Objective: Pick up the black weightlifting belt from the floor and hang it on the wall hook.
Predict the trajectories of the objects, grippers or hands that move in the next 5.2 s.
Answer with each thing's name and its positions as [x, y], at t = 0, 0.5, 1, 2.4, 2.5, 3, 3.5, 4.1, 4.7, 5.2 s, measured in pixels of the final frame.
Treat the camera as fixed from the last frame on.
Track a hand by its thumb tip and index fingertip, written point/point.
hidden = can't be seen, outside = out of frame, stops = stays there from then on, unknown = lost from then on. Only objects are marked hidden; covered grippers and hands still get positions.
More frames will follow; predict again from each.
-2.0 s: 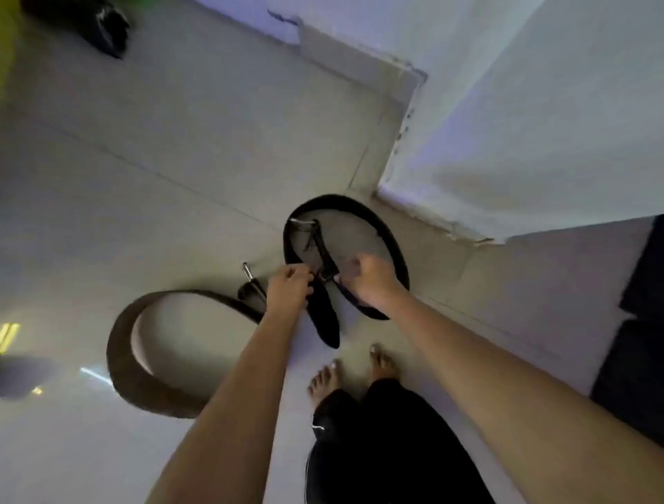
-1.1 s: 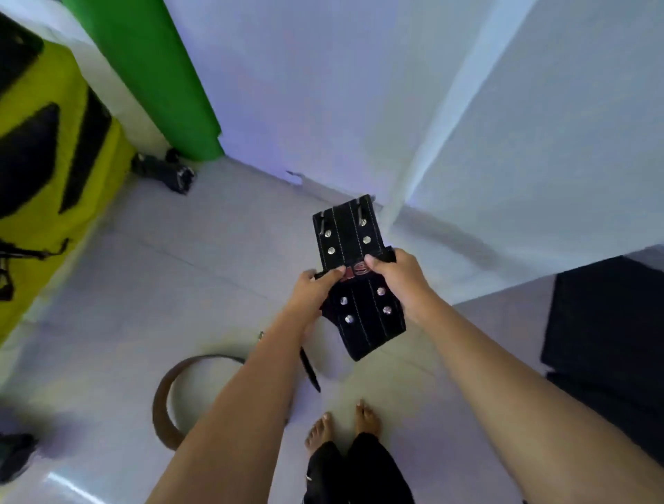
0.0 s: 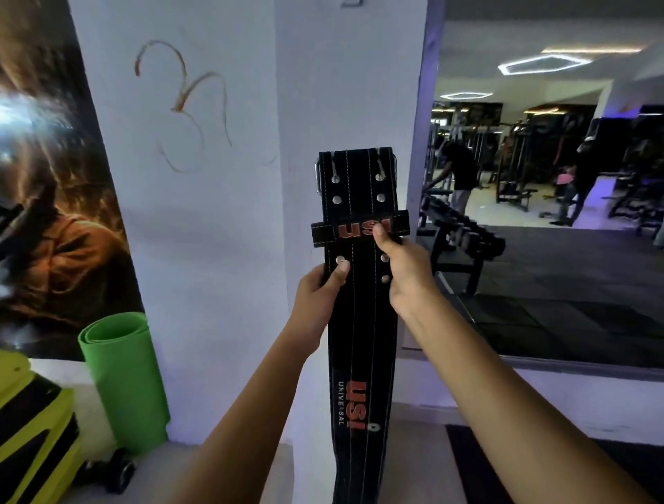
black USI weightlifting belt: [361, 338] [376, 297] [378, 317] [368, 327] [369, 326] [373, 311] [367, 298] [366, 305] [364, 302] [358, 320]
left hand: [347, 261]/[357, 266] [363, 290]/[370, 287] [354, 349]/[361, 336] [340, 292]/[343, 278] [347, 223]/[350, 215] [356, 175]/[352, 165] [345, 156]/[339, 145] [343, 169]/[337, 158] [338, 162]/[336, 146] [323, 103]/[337, 129]
right hand: [371, 225]/[372, 237] [385, 158]/[390, 164] [375, 175]/[383, 176] [376, 191]/[385, 197] [371, 194]/[376, 200] [366, 363]/[358, 345] [365, 376]/[357, 357] [366, 351]/[368, 326] [377, 113]/[369, 133] [358, 155]/[357, 141]

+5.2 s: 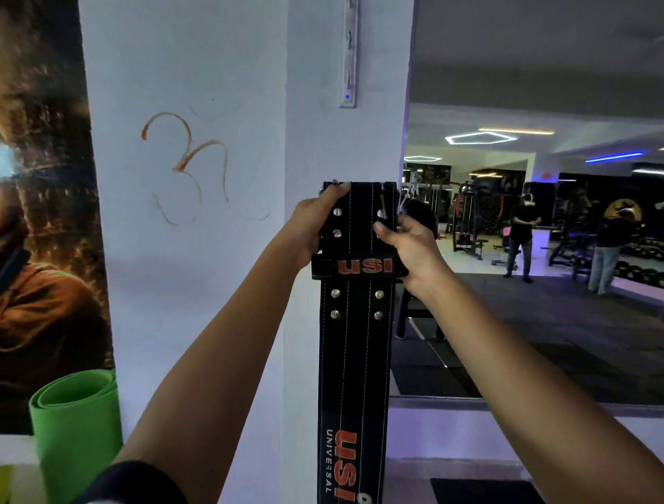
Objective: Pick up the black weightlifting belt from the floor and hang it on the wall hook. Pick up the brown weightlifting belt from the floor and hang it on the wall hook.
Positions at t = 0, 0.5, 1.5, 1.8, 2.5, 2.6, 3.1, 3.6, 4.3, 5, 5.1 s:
black USI weightlifting belt: [355, 364] [356, 342] [272, 182] [309, 170] [323, 163] [322, 165] [272, 236] stops
left hand: [347, 189]/[355, 206] [335, 183]/[351, 197] [308, 103]/[323, 111] [312, 84]/[324, 93] [319, 92]/[326, 104] [322, 99]/[324, 108] [313, 180]/[310, 175] [280, 363]/[271, 346] outside outside outside
right hand: [370, 225]/[370, 215] [376, 221]/[372, 218] [376, 98]/[365, 123] [372, 80]/[362, 104] [366, 93]/[359, 101] [362, 96]/[357, 106] [354, 180]/[357, 179] [318, 352]/[325, 333] outside outside outside

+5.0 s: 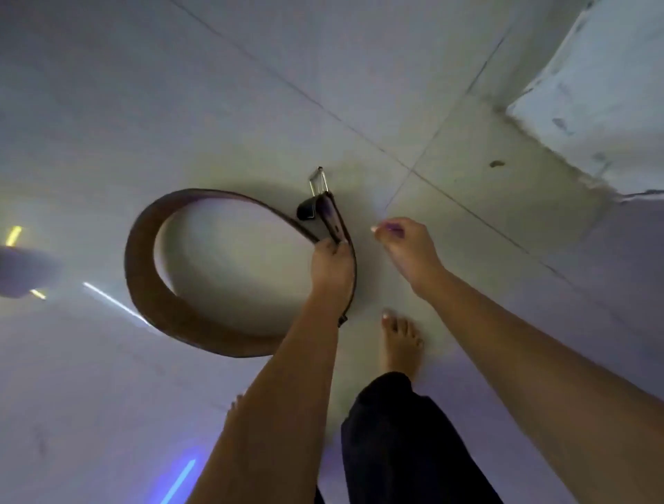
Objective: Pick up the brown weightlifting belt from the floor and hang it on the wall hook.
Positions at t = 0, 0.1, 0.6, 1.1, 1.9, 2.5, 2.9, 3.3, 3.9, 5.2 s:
brown-lined Rishi Fitness weightlifting belt: [171, 296] [172, 295] [189, 320] hidden hidden hidden hidden hidden hidden hidden
left hand: [345, 249]/[353, 255] [350, 231]/[344, 243] [377, 235]/[374, 240] unknown
right hand: [371, 228]/[376, 229] [375, 227]/[378, 226] [417, 218]/[404, 221] unknown

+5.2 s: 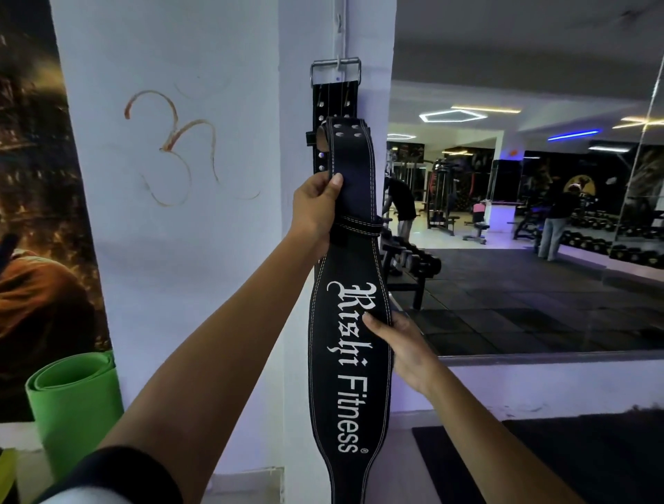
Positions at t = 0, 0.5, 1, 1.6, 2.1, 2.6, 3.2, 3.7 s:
brown-lined Rishi Fitness weightlifting belt: [351, 317] [349, 312] [343, 324] [344, 335] [366, 311] [355, 246] [337, 165] [347, 162]
left hand: [340, 179]/[350, 181] [341, 175]/[353, 176] [339, 211]/[348, 209] [330, 204]/[320, 189] [337, 151]/[347, 165] [335, 102]/[343, 114] [323, 12]/[327, 29] [325, 24]/[324, 36]
right hand: [359, 323]/[355, 312] [360, 312]/[357, 292] [354, 241]/[356, 212] [351, 196]/[352, 188] [365, 182]/[387, 165] [366, 108]/[363, 109] [349, 25]/[351, 32] [353, 36]/[357, 38]

